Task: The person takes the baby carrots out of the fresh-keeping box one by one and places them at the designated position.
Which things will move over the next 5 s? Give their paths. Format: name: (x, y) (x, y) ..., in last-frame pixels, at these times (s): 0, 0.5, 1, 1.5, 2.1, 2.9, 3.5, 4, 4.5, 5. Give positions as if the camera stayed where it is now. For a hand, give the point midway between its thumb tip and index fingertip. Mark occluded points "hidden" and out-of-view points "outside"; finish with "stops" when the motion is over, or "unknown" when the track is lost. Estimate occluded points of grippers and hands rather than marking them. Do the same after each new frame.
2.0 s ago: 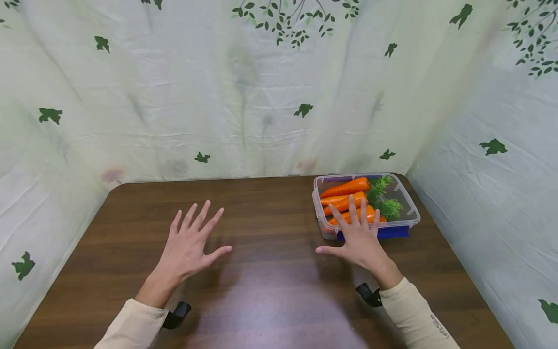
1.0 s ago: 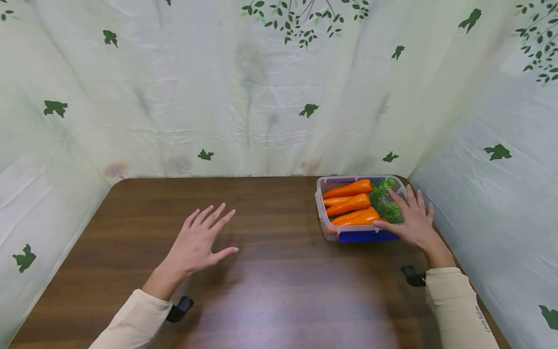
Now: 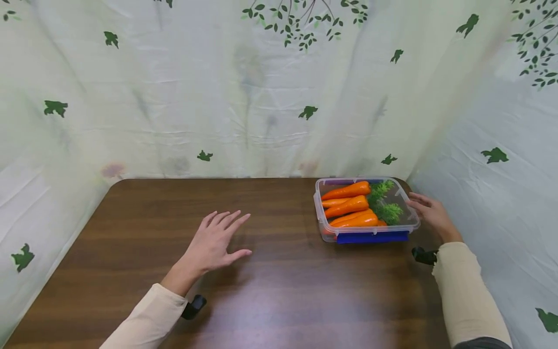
clear plastic box with blue clips: (366, 209) (366, 209) (366, 210) (361, 213) (344, 220) (311, 231) (293, 235) stops
orange carrot with green leaves: (350, 191) (350, 191) (350, 192) (347, 194) (333, 199) (300, 209) (285, 212) stops
orange carrot with green leaves: (349, 207) (349, 207) (349, 208) (344, 209) (329, 216) (293, 228) (279, 230) stops
orange carrot with green leaves: (358, 222) (358, 222) (357, 223) (351, 226) (334, 233) (299, 248) (282, 252) stops
left hand: (242, 234) (240, 235) (235, 234) (235, 230) (232, 230) (228, 228) (224, 228) (231, 223) (247, 211) (271, 204)
right hand: (399, 195) (398, 200) (398, 203) (392, 208) (377, 213) (347, 220) (331, 223) (333, 222) (334, 224) (333, 226)

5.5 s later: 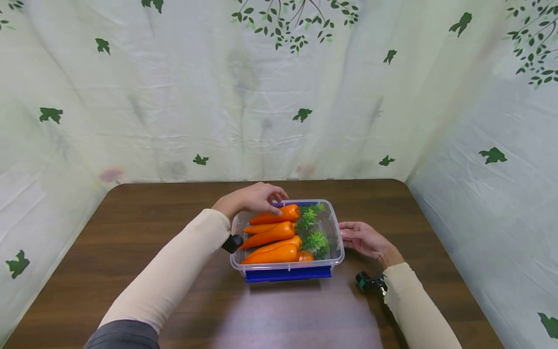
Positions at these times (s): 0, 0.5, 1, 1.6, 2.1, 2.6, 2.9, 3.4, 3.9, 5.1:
orange carrot with green leaves: (281, 214) (280, 215) (282, 217) (282, 223) (281, 223) (273, 216) (270, 205) (233, 196) (192, 202) (181, 221)
left hand: (277, 207) (288, 209) (286, 216) (284, 221) (282, 220) (276, 213) (275, 202) (242, 193) (202, 199) (186, 220)

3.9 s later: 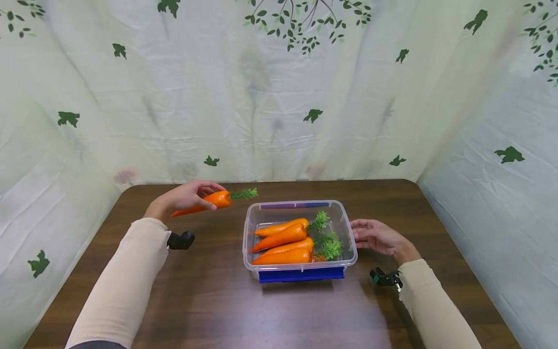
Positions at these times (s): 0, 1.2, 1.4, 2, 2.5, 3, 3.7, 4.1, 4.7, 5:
orange carrot with green leaves: (208, 203) (195, 220) (196, 219) (193, 221) (201, 222) stops
left hand: (214, 200) (198, 221) (199, 219) (198, 220) (208, 213) (235, 208) (278, 208) (287, 218) (290, 229) (290, 232)

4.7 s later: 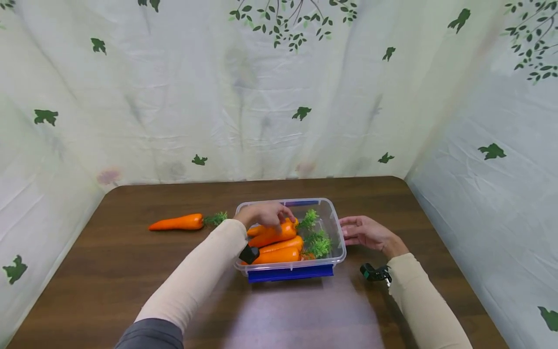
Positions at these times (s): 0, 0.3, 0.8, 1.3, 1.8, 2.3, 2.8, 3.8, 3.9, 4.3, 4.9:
orange carrot with green leaves: (275, 235) (273, 236) (274, 237) (278, 230) (277, 222) (272, 211) (245, 202) (183, 222) (181, 225) (181, 232) (181, 237)
left hand: (279, 228) (279, 231) (281, 233) (288, 227) (288, 218) (280, 208) (254, 199) (189, 219) (187, 222) (185, 230) (184, 236)

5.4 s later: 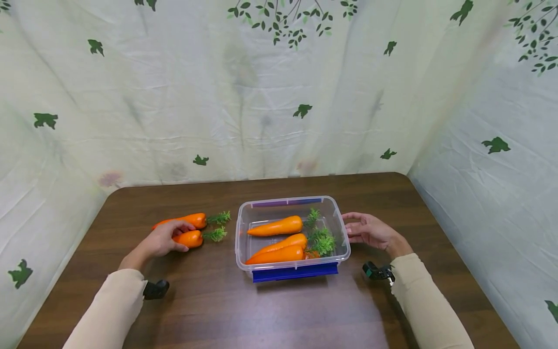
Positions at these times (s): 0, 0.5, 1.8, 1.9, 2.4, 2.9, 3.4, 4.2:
left hand: (185, 241) (181, 238) (222, 224) (233, 225) (274, 234) (293, 245) (286, 250) (285, 253)

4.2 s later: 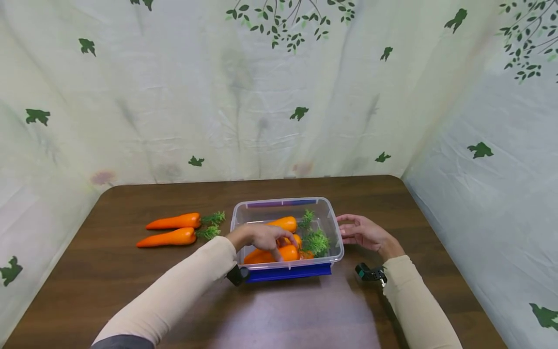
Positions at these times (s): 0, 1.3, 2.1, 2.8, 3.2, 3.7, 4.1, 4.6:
orange carrot with green leaves: (275, 255) (282, 241) (247, 221) (206, 224) (186, 232) (172, 243) (168, 252) (169, 259)
left hand: (282, 255) (291, 237) (256, 218) (216, 221) (196, 228) (177, 240) (174, 249) (173, 257)

